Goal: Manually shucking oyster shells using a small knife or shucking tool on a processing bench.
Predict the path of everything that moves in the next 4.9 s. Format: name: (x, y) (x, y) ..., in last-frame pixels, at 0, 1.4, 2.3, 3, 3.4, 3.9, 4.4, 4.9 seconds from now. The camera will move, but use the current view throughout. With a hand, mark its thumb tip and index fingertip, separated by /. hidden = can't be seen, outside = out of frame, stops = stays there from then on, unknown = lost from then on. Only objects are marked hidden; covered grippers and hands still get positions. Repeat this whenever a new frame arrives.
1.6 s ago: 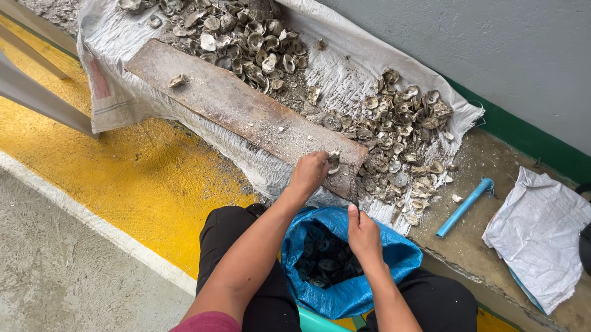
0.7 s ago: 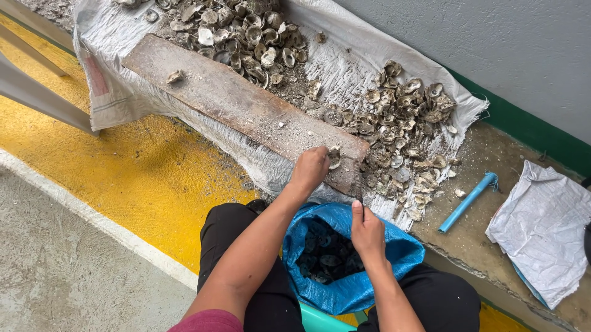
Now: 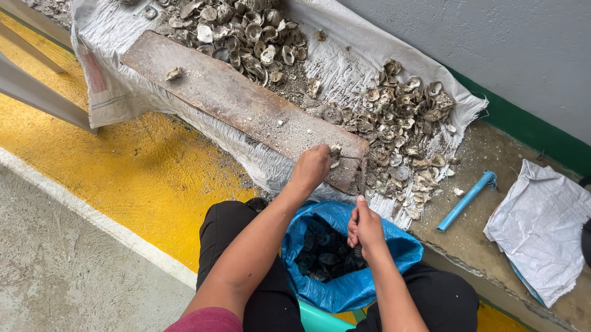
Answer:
L-shaped rebar pick tool: (363, 180) (361, 177) (369, 180) (378, 180) (391, 182) (390, 183) (411, 186) (458, 201)
oyster shell with white interior: (334, 155) (333, 154) (333, 156) (332, 146) (338, 145) (339, 145) (360, 189) hidden
left hand: (327, 155)/(326, 154) (327, 155)/(324, 155) (326, 155)/(323, 154) (326, 148)/(322, 147) (332, 148)/(328, 146) (334, 148)/(329, 148) (349, 193)/(344, 194) (348, 266)/(343, 256)
right hand: (362, 196)/(355, 219) (362, 194)/(355, 215) (362, 200)/(358, 217) (371, 199)/(368, 215) (388, 196)/(378, 218) (386, 198)/(377, 219) (405, 201)/(394, 221) (447, 211)/(434, 231)

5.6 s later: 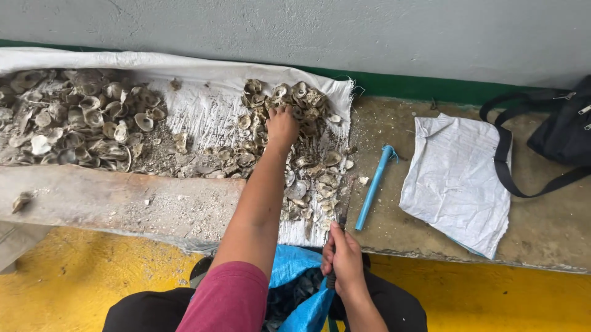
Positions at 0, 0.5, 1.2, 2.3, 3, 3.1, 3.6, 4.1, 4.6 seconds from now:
L-shaped rebar pick tool: (344, 208) (341, 206) (331, 208) (269, 227) (250, 235) stops
small brownish oyster shell: hidden hidden (259, 158) (220, 215) (220, 213) stops
left hand: (293, 122)/(291, 112) (281, 131)/(289, 125) (257, 154)/(254, 156) (211, 213)/(211, 214) (215, 214)/(206, 213) (215, 215)/(205, 208) (220, 218)/(210, 212) stops
right hand: (335, 224)/(332, 243) (332, 223)/(330, 242) (323, 225)/(322, 246) (263, 244)/(274, 261) (254, 256)/(269, 272) (254, 255)/(269, 269) (249, 255)/(266, 270) (253, 253)/(267, 264) (251, 252)/(267, 264)

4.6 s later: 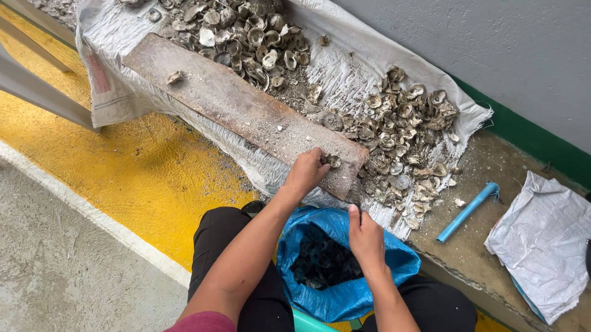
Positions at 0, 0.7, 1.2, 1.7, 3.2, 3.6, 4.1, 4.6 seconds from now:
L-shaped rebar pick tool: (356, 190) (355, 187) (382, 190) (360, 189) (355, 192) (360, 189) (354, 188) (359, 190)
right hand: (352, 206)/(354, 223) (351, 205)/(354, 224) (372, 208)/(366, 222) (355, 206)/(357, 223) (351, 209)/(355, 225) (354, 206)/(355, 222) (350, 205)/(355, 222) (353, 207)/(354, 229)

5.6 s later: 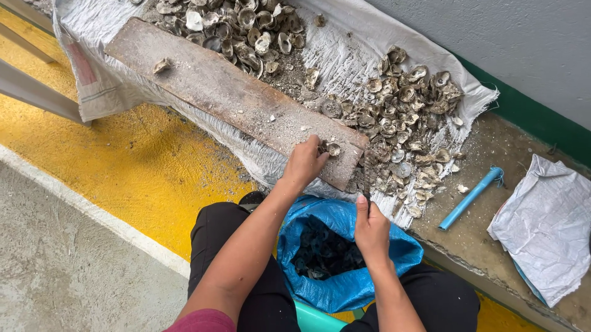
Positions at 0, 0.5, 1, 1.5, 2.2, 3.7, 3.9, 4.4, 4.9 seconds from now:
L-shaped rebar pick tool: (367, 177) (356, 180) (350, 179) (391, 184) (386, 186) (360, 189) (351, 189) (371, 188) (351, 188)
small brownish oyster shell: (331, 148) (330, 149) (329, 148) (344, 146) (339, 144) (325, 157) stops
left hand: (327, 156)/(316, 147) (324, 156)/(315, 147) (325, 156)/(316, 149) (336, 156)/(331, 147) (327, 141)/(332, 150) (324, 169)/(318, 153) stops
right hand: (360, 198)/(358, 217) (351, 198)/(351, 217) (346, 197)/(350, 213) (385, 200)/(373, 220) (381, 201)/(370, 222) (356, 206)/(350, 225) (349, 206)/(349, 225) (361, 207)/(357, 221) (350, 206)/(351, 222)

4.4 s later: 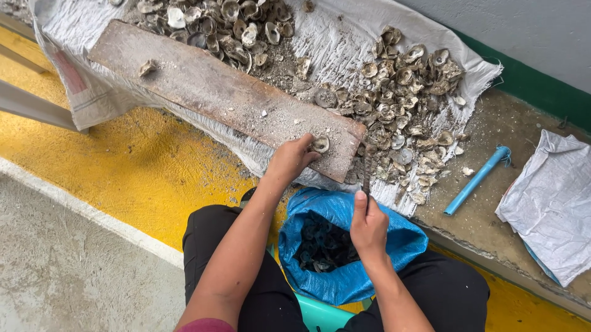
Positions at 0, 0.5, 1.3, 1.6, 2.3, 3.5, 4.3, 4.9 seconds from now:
L-shaped rebar pick tool: (368, 172) (348, 174) (371, 169) (365, 170) (368, 169) (350, 178) (346, 178) (348, 171)
right hand: (358, 193)/(356, 207) (347, 192)/(350, 209) (365, 187)/(359, 208) (360, 189)/(358, 205) (361, 188)/(359, 202) (350, 195)/(355, 215) (344, 195)/(349, 213) (347, 190)/(353, 208)

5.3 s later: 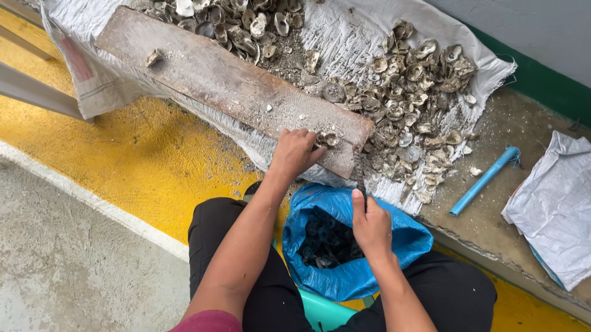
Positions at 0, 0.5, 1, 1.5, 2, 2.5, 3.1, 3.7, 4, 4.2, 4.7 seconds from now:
L-shaped rebar pick tool: (358, 173) (356, 171) (401, 171) (361, 168) (399, 172) (358, 168) (367, 168) (411, 174) (348, 164) (363, 167) (388, 167)
left hand: (324, 153)/(311, 147) (325, 151)/(314, 141) (325, 152)/(315, 142) (326, 150)/(316, 142) (326, 152)/(316, 144) (327, 152)/(317, 145) (327, 149)/(316, 141) (326, 147)/(315, 141) (326, 150)/(316, 145) (325, 149)/(316, 142) (326, 147)/(318, 134)
right hand: (355, 192)/(359, 208) (352, 189)/(353, 207) (383, 192)/(373, 207) (361, 185)/(355, 212) (381, 196)/(371, 208) (352, 187)/(356, 205) (361, 187)/(362, 205) (380, 193)/(373, 205) (347, 183)/(353, 198) (359, 183)/(360, 203) (377, 187)/(370, 206)

